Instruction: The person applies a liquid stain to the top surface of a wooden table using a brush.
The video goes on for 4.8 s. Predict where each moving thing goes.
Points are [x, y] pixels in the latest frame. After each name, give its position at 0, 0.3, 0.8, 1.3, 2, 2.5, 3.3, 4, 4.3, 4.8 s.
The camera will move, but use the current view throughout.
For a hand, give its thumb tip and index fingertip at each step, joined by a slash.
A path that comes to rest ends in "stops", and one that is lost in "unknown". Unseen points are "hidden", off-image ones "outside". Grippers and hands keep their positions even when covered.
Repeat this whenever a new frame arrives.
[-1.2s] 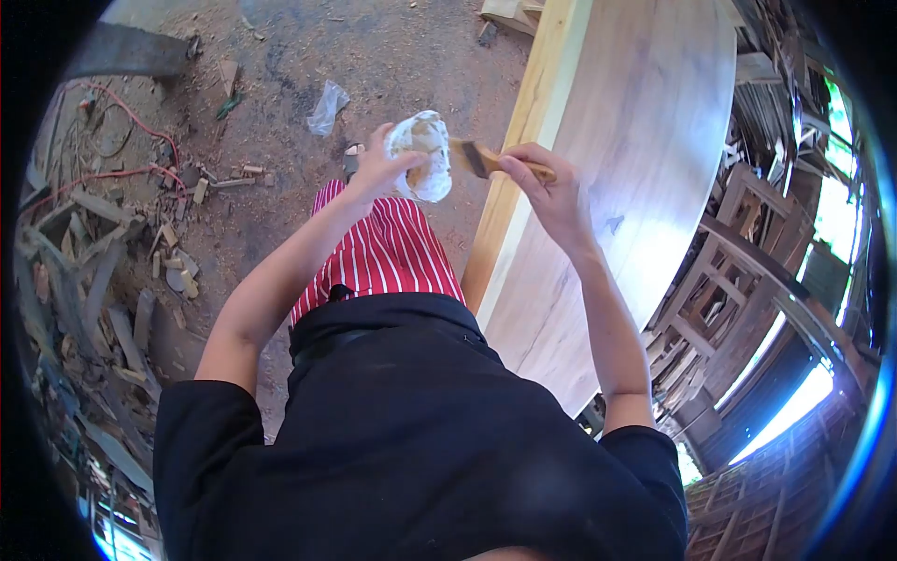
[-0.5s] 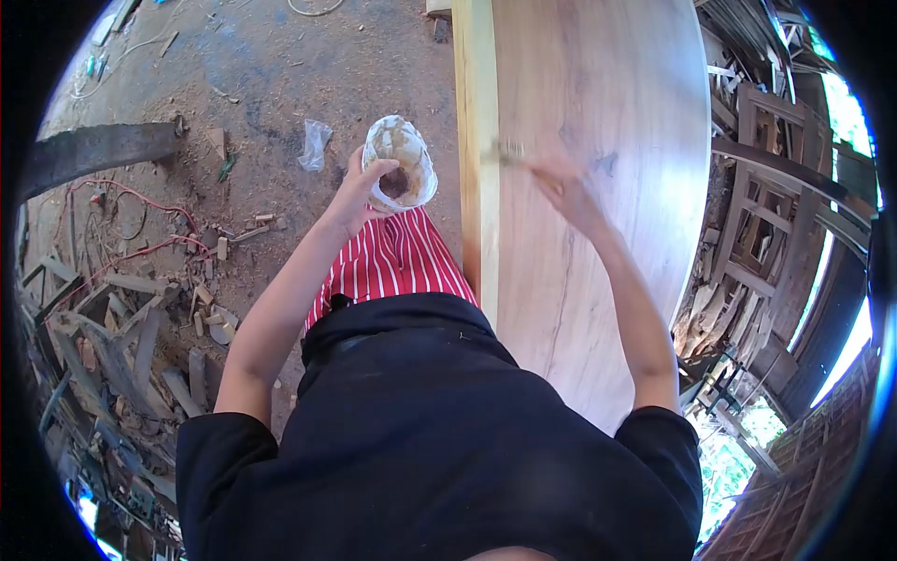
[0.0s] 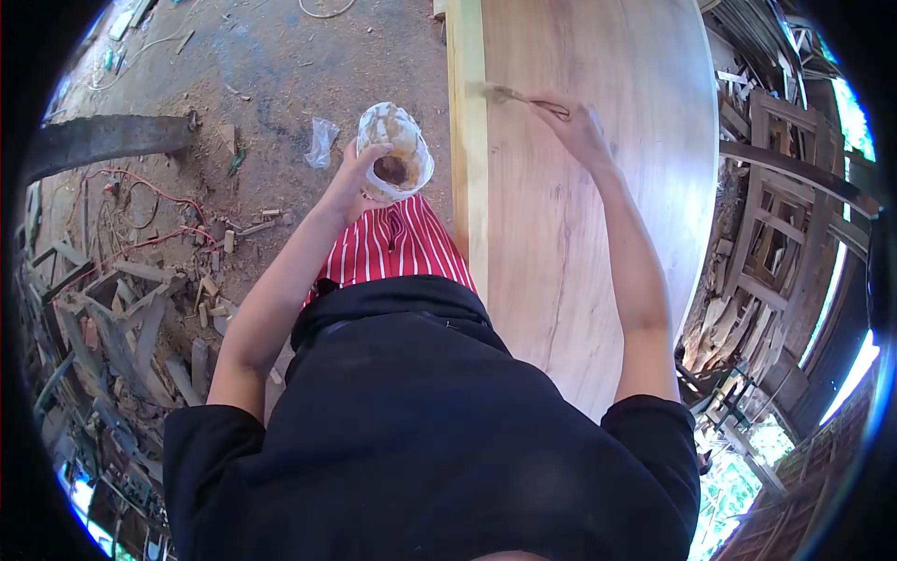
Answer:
white plastic stain container: [394, 151] [394, 149] [384, 143] [370, 92] [375, 27] [348, 19] [401, 29] [376, 35] [401, 49] [396, 43]
wooden-handled paintbrush: [521, 97] [516, 223] [511, 107] [522, 99] [546, 201] outside [586, 153] outside [573, 197] outside
left hand: [387, 148]/[369, 139] [388, 143]/[371, 139] [376, 136]/[361, 132] [358, 76]/[366, 89] [359, 1]/[367, 32] [333, 0]/[347, 26] [392, 6]/[395, 36] [361, 14]/[376, 37] [386, 30]/[389, 47] [386, 24]/[405, 47]
right hand: [539, 115]/[535, 107] [536, 230]/[527, 222] [529, 129]/[523, 114] [541, 102]/[533, 91] [568, 190]/[559, 179] outside [607, 160]/[596, 144] outside [595, 203]/[583, 190] outside

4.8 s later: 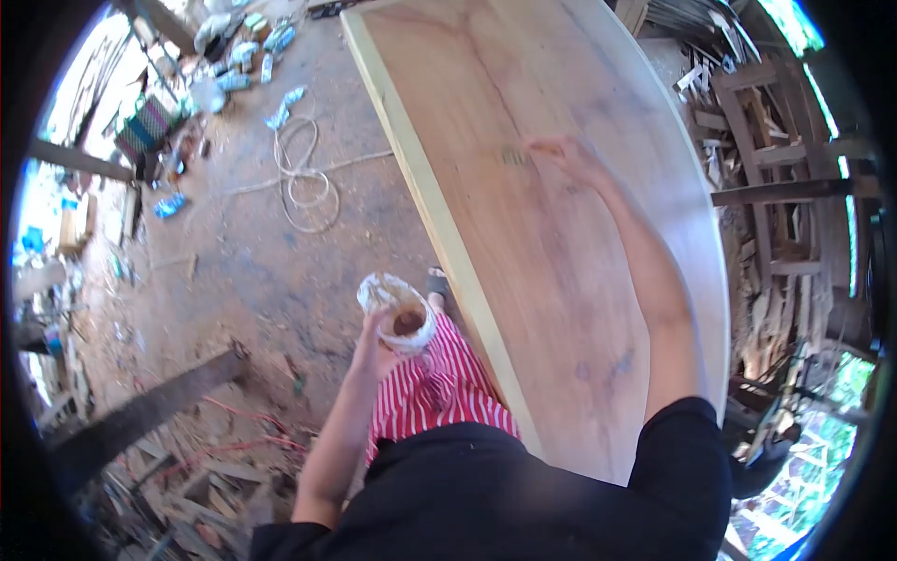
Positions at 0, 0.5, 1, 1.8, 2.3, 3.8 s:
white plastic stain container: [397, 313] [400, 298] [402, 324] [414, 344] [410, 378] [501, 430]
wooden-handled paintbrush: [530, 151] [568, 231] [562, 229] [589, 376] [560, 312] [540, 464]
left hand: [383, 309]/[404, 305] [384, 294]/[402, 291] [388, 320]/[407, 312] [398, 343]/[411, 332] [393, 381]/[405, 368] [503, 441]/[473, 407]
right hand: [540, 161]/[531, 150] [580, 246]/[574, 236] [566, 224]/[557, 218] [590, 377]/[584, 373] [571, 328]/[565, 320] [554, 468]/[548, 460]

